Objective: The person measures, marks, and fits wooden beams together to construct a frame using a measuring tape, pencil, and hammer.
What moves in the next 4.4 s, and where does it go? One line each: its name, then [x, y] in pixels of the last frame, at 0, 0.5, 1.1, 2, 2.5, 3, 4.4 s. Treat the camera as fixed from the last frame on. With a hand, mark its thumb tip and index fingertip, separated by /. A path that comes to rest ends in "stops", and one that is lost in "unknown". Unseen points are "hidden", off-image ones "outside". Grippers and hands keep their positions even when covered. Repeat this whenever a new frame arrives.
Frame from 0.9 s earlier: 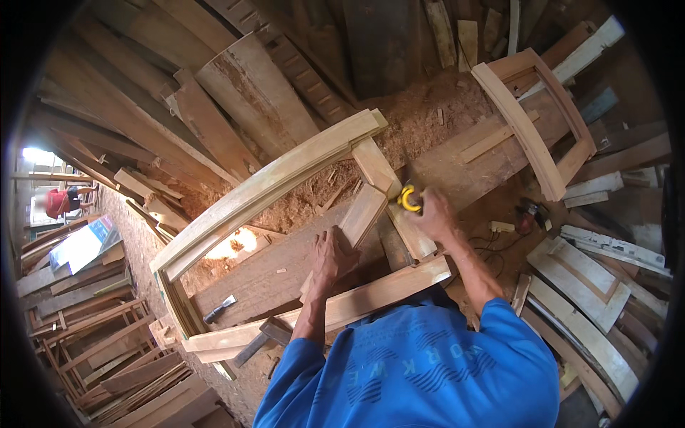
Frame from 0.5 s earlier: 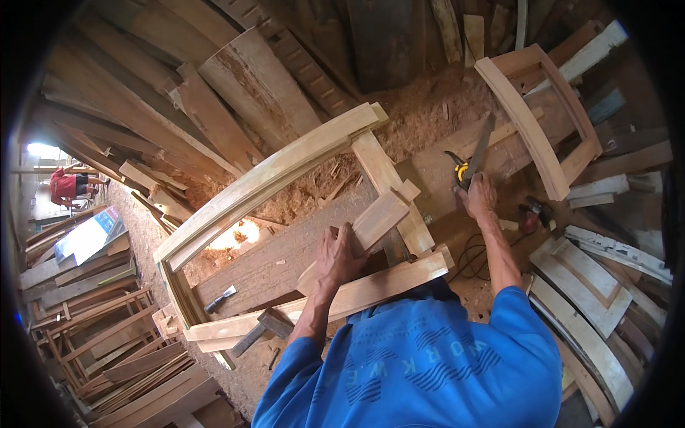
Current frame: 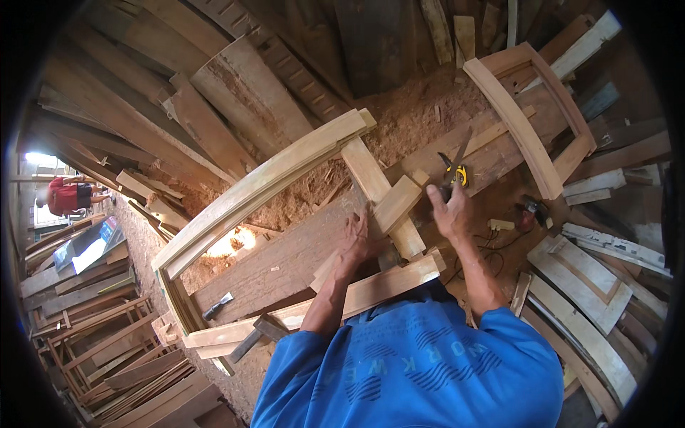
short wooden beam with tenon ends: [372, 228] [366, 216] [347, 207] [342, 209] [299, 226] [307, 250] [319, 262]
hand saw with dark handle: [455, 166] [458, 163] [436, 179] [423, 187] [406, 186] [393, 165] [328, 199]
left hand: [387, 241]/[365, 205] [383, 214]/[361, 215] [330, 173]/[343, 184] [315, 183]/[333, 187] [277, 235]/[290, 220] [292, 265]/[302, 250] [306, 278]/[314, 263]
right hand: [430, 187]/[446, 188] [434, 194]/[442, 193] [421, 201]/[428, 206] [408, 212]/[422, 214] [387, 190]/[400, 188] [377, 171]/[391, 170] [312, 207]/[318, 198]

